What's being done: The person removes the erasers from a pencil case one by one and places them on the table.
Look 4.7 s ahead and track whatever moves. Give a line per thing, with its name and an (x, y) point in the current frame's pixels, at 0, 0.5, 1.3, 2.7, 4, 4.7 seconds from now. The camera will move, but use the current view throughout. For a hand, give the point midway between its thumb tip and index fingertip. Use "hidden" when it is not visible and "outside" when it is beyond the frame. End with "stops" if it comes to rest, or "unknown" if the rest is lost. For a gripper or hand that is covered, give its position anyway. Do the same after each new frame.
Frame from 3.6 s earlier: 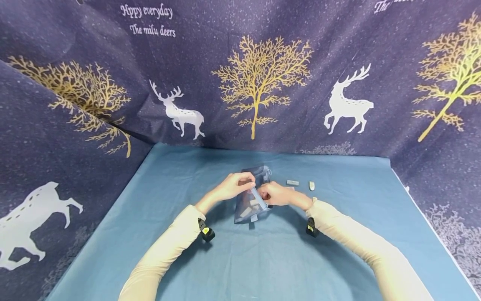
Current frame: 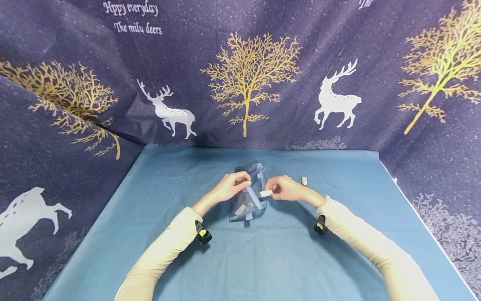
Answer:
white rectangular eraser: hidden (269, 194) (274, 199) (276, 204) stops

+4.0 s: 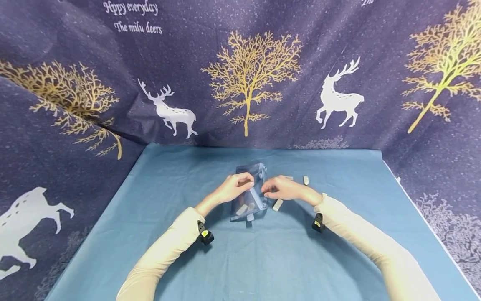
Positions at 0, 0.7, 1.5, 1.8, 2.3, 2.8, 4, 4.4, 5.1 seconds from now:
white rectangular eraser: (251, 207) (251, 207) (251, 207) (251, 207) (251, 207) (250, 206) (254, 201) (259, 197) (263, 197)
right hand: (263, 195) (258, 198) (258, 202) (258, 199) (251, 202) (255, 203) (257, 200) (259, 199) (262, 199)

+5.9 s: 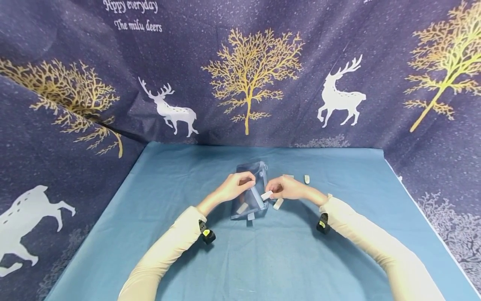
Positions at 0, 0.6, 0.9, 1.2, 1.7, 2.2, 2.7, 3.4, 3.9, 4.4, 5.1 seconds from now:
white rectangular eraser: (267, 195) (268, 195) (270, 195) (270, 196) (273, 196) (276, 196) (278, 198) (280, 201) (284, 204) (287, 206) (287, 208)
right hand: (268, 197) (270, 197) (271, 198) (273, 198) (276, 199) (278, 199) (280, 201) (284, 203) (286, 206) (289, 207) (290, 208)

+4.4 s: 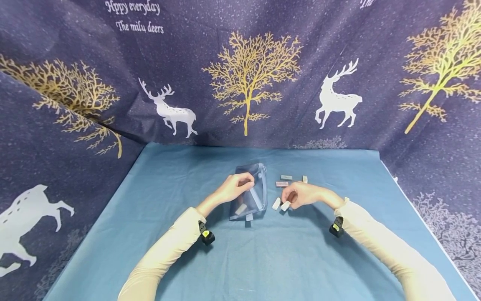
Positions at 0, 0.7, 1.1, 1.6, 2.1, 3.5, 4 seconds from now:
right hand: (288, 207) (289, 208) (286, 207) (277, 196) (270, 194) (260, 197) (255, 190)

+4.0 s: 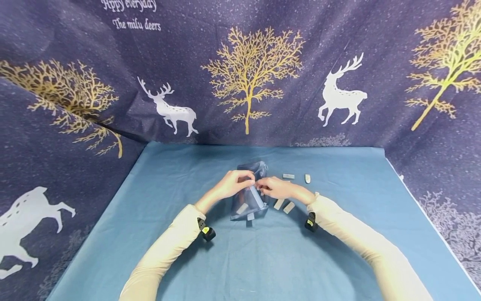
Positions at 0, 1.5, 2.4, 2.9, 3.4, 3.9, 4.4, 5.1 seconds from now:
bright pink eraser: hidden hidden (249, 191) (252, 189) (256, 188) (260, 189) stops

